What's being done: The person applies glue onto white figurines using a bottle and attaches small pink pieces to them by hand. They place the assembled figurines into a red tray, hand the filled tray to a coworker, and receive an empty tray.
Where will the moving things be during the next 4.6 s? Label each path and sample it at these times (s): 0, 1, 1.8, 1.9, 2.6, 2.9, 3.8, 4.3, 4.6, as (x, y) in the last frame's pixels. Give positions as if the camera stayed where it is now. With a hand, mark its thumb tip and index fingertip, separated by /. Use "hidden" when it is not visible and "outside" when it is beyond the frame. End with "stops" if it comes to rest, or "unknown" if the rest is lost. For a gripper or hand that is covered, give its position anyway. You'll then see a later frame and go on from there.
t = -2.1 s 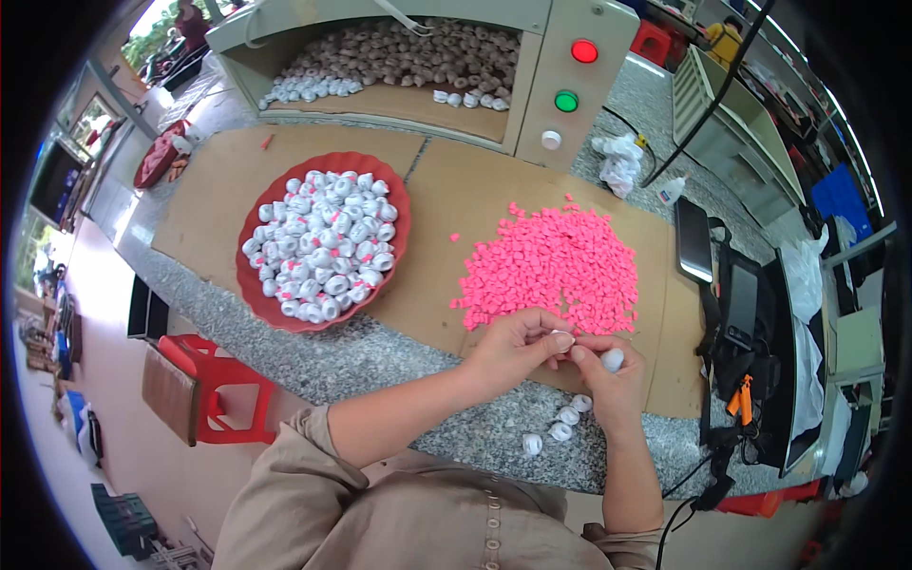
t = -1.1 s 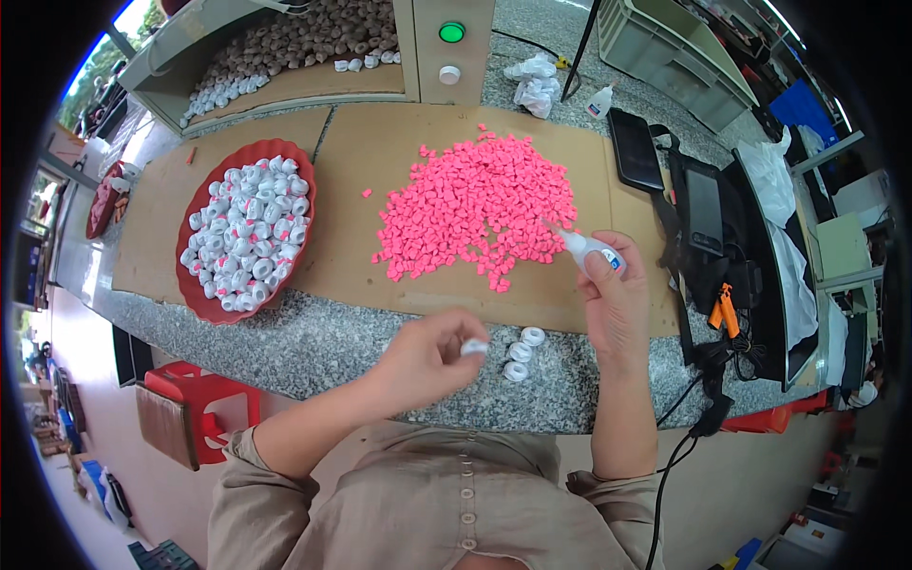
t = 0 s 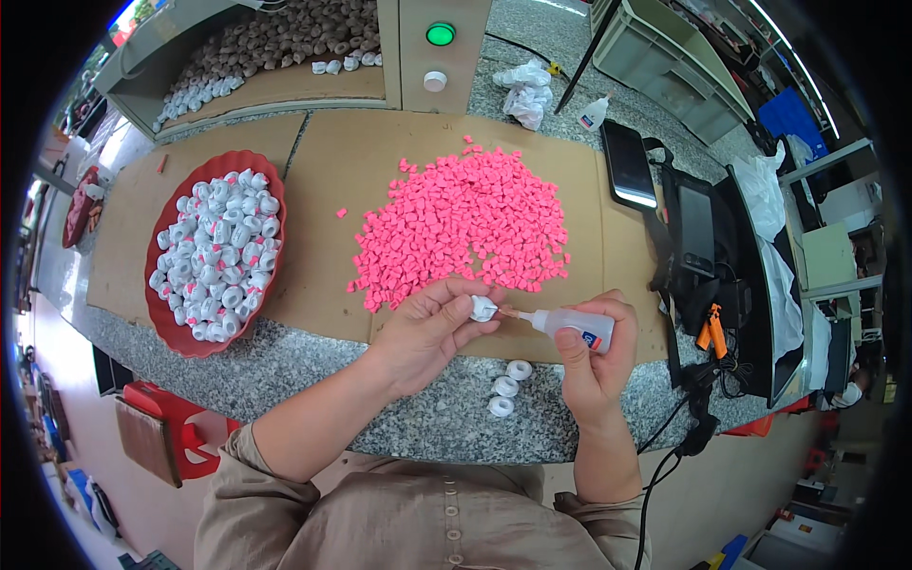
small glue bottle: (573, 328) (562, 343) (561, 349) (566, 347) (564, 344) (569, 343) (550, 324) (529, 319) (565, 305)
white figurine: (483, 308) (482, 307) (480, 305) (482, 305) (483, 309) (481, 307) (396, 233) (402, 237) (451, 276)
left hand: (466, 296)/(488, 292) (469, 297)/(488, 291) (466, 296)/(483, 289) (466, 296)/(486, 291) (468, 299)/(489, 293) (467, 297)/(488, 291) (379, 225)/(397, 210) (385, 229)/(407, 215) (438, 268)/(455, 257)
right hand: (561, 328)/(584, 308) (538, 343)/(572, 321) (528, 352)/(567, 327) (536, 349)/(572, 324) (541, 344)/(573, 322) (547, 342)/(579, 322) (555, 311)/(549, 295) (506, 319)/(507, 309) (528, 295)/(529, 288)

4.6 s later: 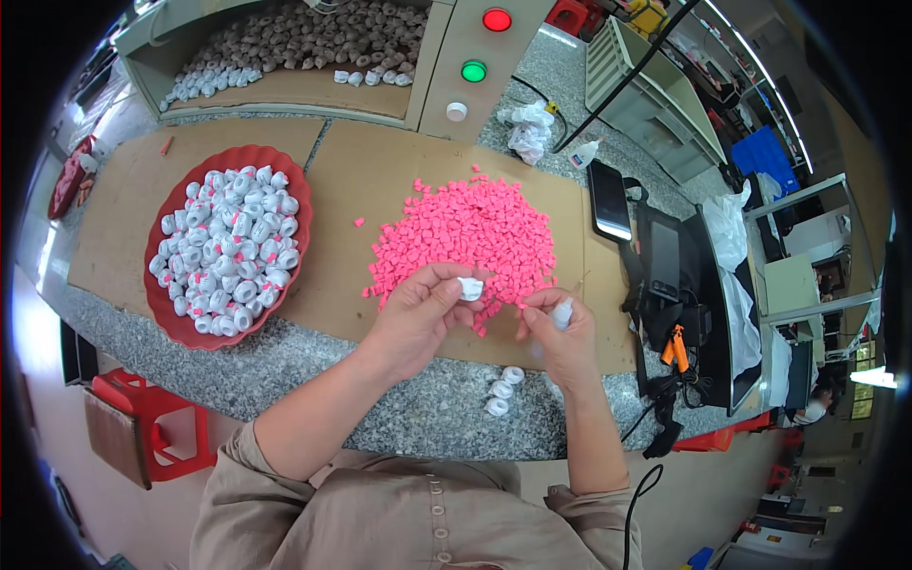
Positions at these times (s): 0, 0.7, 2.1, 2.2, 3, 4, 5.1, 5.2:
small glue bottle: (557, 319) (536, 327) (516, 326) (514, 326) (561, 298) (581, 305) (569, 331) (569, 332)
white figurine: (469, 288) (488, 312) (469, 309) (467, 309) (292, 256) hidden hidden hidden
white figurine: (496, 406) (496, 406) (496, 406) (496, 406) (496, 406) (491, 307) (491, 315) (490, 315)
small pink piece: (522, 304) (493, 318) hidden hidden hidden hidden hidden hidden
left hand: (455, 280)/(470, 272) (479, 312)/(490, 303) (477, 310)/(478, 307) (475, 310)/(476, 306) (309, 251)/(305, 234) (474, 294)/(486, 294) (475, 308)/(495, 300) (476, 308)/(495, 300)
right hand: (527, 309)/(527, 303) (503, 319)/(505, 313) (487, 317)/(484, 314) (485, 317)/(483, 314) (569, 282)/(563, 268) (562, 312)/(577, 290) (556, 334)/(574, 315) (555, 335)/(574, 315)

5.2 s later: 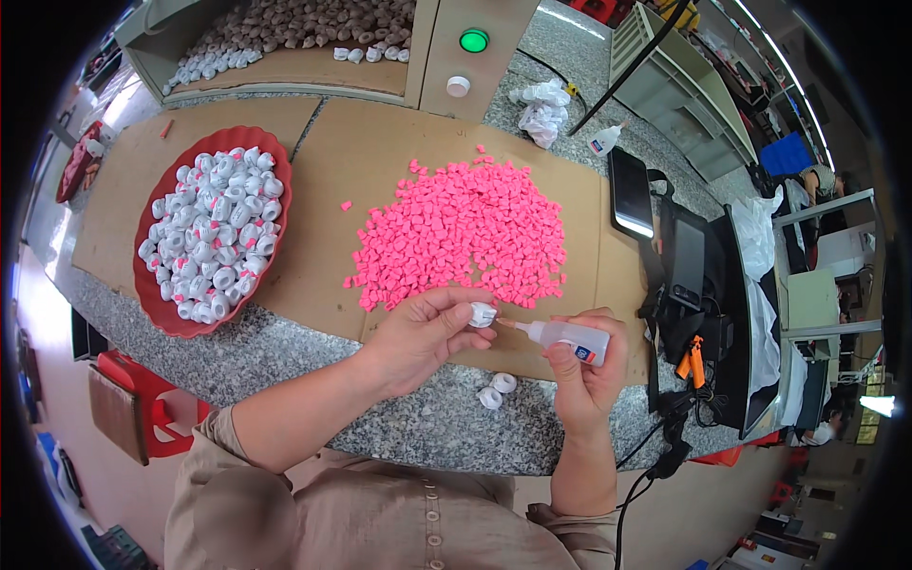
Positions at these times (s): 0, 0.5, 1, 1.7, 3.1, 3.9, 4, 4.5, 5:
small glue bottle: (570, 341) (567, 346) (561, 351) (567, 343) (500, 337) (548, 331) (546, 330) (538, 330) (537, 327)
white figurine: (482, 315) (481, 313) (481, 312) hidden (416, 239) (479, 307) stops
right hand: (553, 343)/(577, 322) (545, 348)/(575, 327) (535, 349)/(573, 332) (548, 346)/(575, 326) (485, 340)/(483, 330) (507, 326)/(508, 314) (505, 325)/(507, 313) (499, 325)/(503, 314) (496, 314)/(495, 307)

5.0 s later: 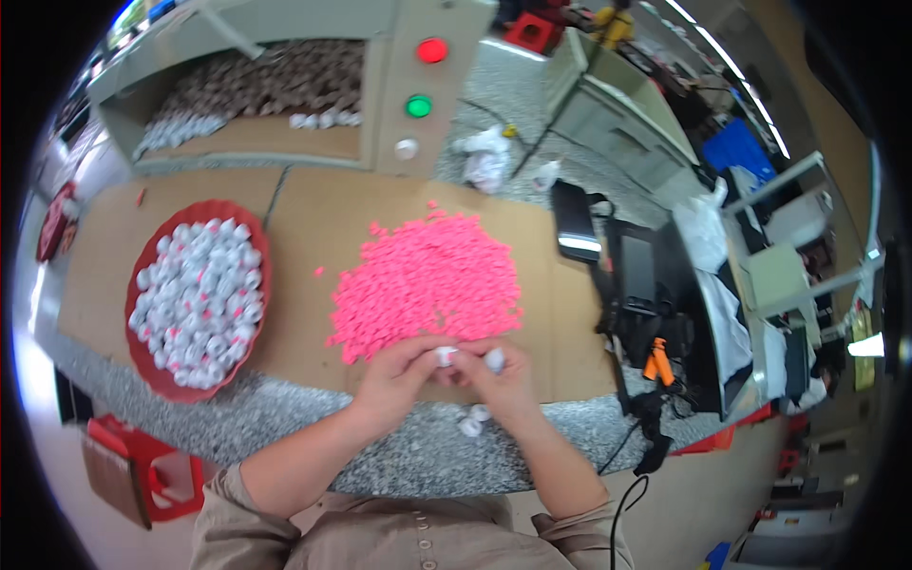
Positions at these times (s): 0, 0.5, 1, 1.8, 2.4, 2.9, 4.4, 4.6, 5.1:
small glue bottle: (494, 361) (473, 360) (465, 349) (511, 325) (563, 325) (533, 363) hidden (529, 369) (522, 380)
white figurine: (445, 355) (425, 355) (423, 347) hidden hidden hidden hidden hidden hidden
white figurine: (470, 427) (470, 427) (470, 427) (470, 427) (457, 339) (450, 354) stops
left hand: (438, 359)/(453, 345) (429, 358)/(435, 344) (427, 349)/(433, 338) (345, 371)/(340, 344) (447, 334)/(453, 326) (432, 344)/(455, 338) stops
right hand: (457, 355)/(456, 349) (441, 360)/(437, 355) (436, 351)/(433, 349) (516, 316)/(504, 304) (565, 321)/(559, 300) (521, 365)/(540, 343) unknown

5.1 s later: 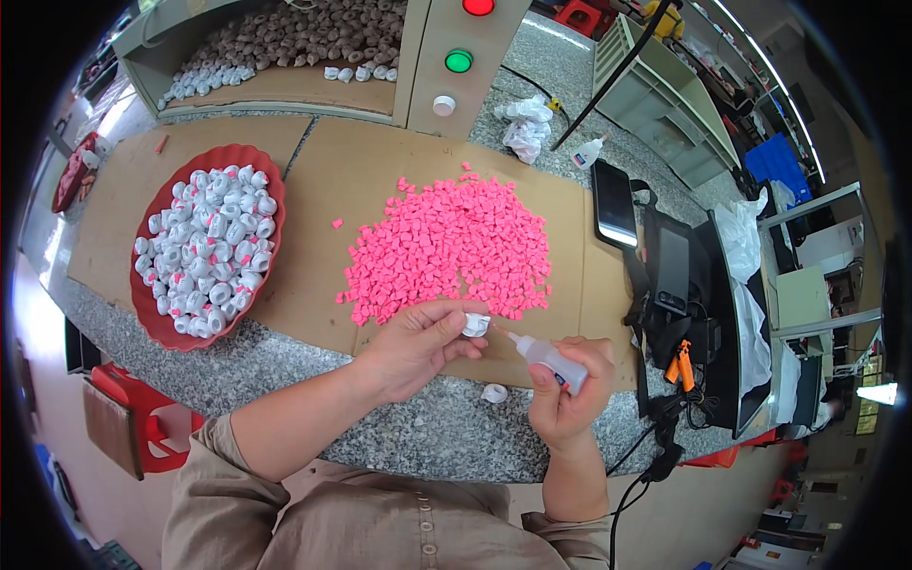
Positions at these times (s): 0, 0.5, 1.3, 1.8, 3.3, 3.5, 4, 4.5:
small glue bottle: (553, 363) (556, 361) (562, 357) hidden (540, 326) (566, 329) (543, 327) (556, 340)
left hand: (458, 313)/(484, 309) (457, 312)/(482, 308) (459, 315)/(486, 310) (459, 314)/(486, 310) (448, 297)/(475, 294) (447, 297)/(474, 294) (448, 296)/(474, 292) (458, 310)/(484, 303)
right hand: (528, 363)/(567, 344) (531, 361)/(568, 341) (545, 355)/(575, 336) unknown

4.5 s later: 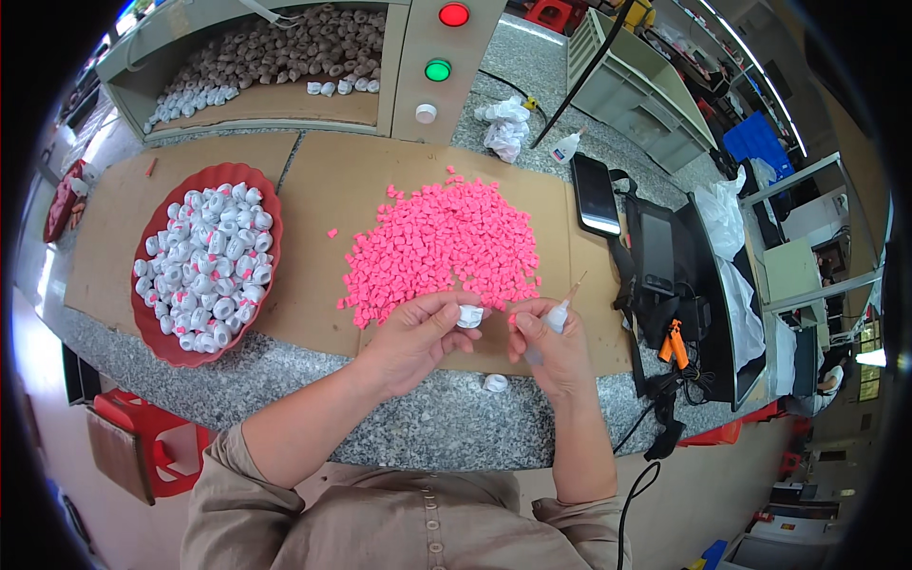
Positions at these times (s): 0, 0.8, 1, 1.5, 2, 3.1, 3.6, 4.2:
small glue bottle: (550, 326) (535, 332) (532, 331) (519, 328) (530, 328) (574, 312) (557, 335) (555, 336)
white figurine: (494, 383) (494, 383) (494, 383) (494, 383) (494, 383) (463, 316) (463, 327) (466, 330)
small pink piece: (512, 319) (485, 332) (484, 331) hidden hidden hidden hidden hidden
left hand: (454, 306)/(479, 298) (467, 321)/(490, 312) (465, 323)/(488, 315) (470, 322)/(481, 310) (481, 321)/(494, 311) (450, 305)/(466, 293) (445, 317)/(469, 307) (449, 319)/(470, 310)
right hand: (518, 319)/(515, 310) (495, 334)/(497, 326) (491, 335)/(494, 323) (481, 327)/(480, 319) (492, 327)/(493, 320) (582, 308)/(581, 289) (557, 337)/(569, 316) (554, 336)/(565, 315)

